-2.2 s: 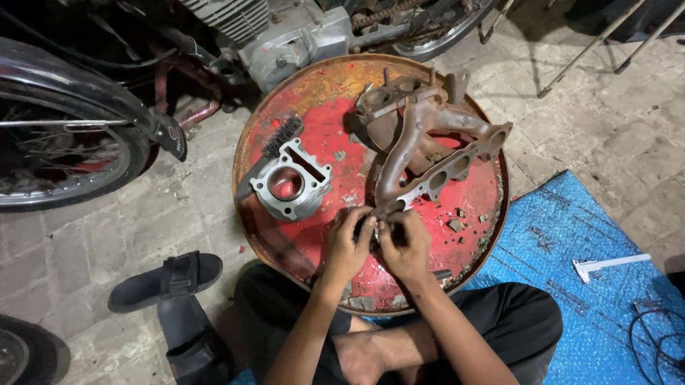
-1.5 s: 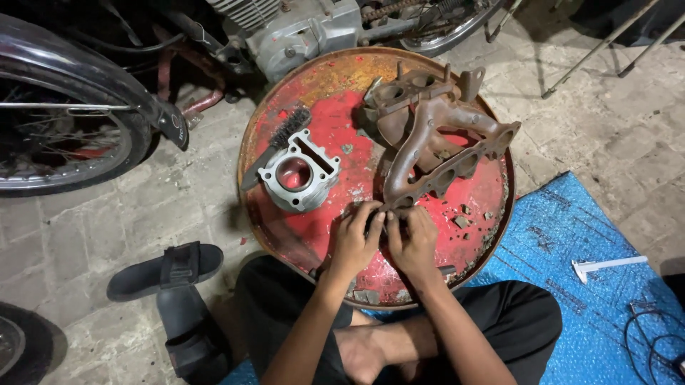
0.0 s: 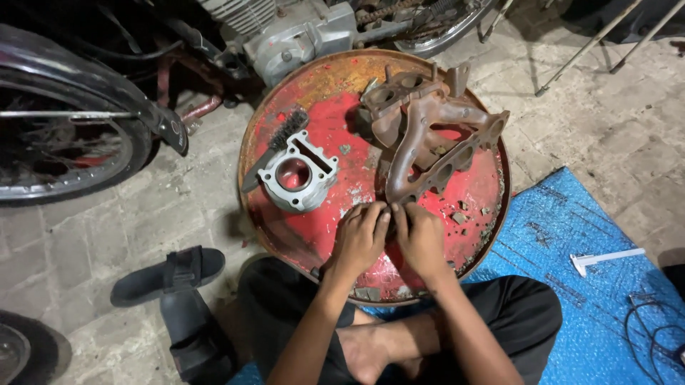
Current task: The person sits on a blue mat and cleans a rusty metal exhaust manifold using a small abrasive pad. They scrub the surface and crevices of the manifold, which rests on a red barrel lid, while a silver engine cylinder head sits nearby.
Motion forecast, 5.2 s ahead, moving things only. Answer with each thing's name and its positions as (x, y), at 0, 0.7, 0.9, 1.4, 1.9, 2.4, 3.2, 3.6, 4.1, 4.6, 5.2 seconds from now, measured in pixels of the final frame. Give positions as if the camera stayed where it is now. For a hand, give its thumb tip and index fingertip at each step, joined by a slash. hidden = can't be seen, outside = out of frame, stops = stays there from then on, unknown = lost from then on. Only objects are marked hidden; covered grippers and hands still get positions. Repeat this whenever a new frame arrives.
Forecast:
right hand: (393, 208)/(402, 222) (392, 227)/(395, 224) (396, 222)/(397, 219) (393, 224)/(403, 227) (390, 217)/(397, 224) (404, 223)/(408, 222) (407, 224)/(409, 223) (390, 226)/(405, 229) (409, 218)/(407, 219) (388, 220)/(401, 230) (401, 216)/(406, 217)

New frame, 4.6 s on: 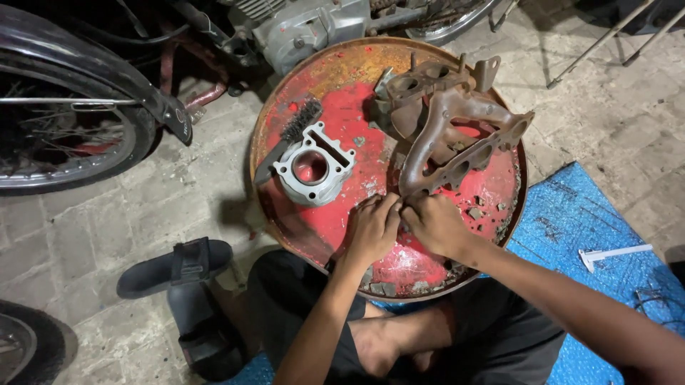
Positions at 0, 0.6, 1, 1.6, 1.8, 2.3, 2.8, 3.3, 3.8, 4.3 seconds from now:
right hand: (401, 212)/(414, 222) (415, 209)/(420, 210) (401, 214)/(414, 215) (402, 205)/(404, 217) (407, 211)/(418, 206) (405, 209)/(411, 206) (413, 218)/(424, 217) (403, 204)/(400, 218) (402, 209)/(405, 206) (404, 205)/(411, 207)

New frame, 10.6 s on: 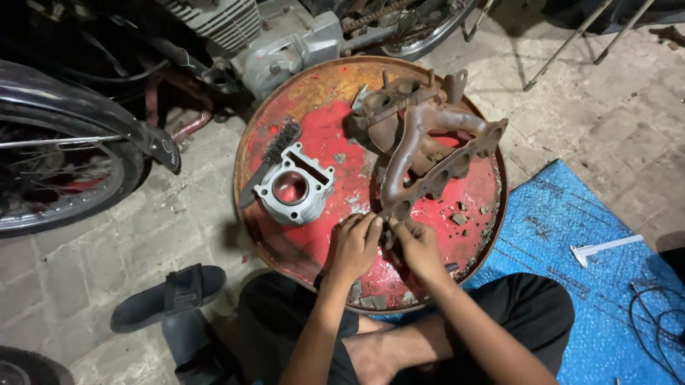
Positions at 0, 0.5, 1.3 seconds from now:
left hand: (379, 221)/(377, 230) (377, 220)/(377, 227) (375, 228)/(379, 214)

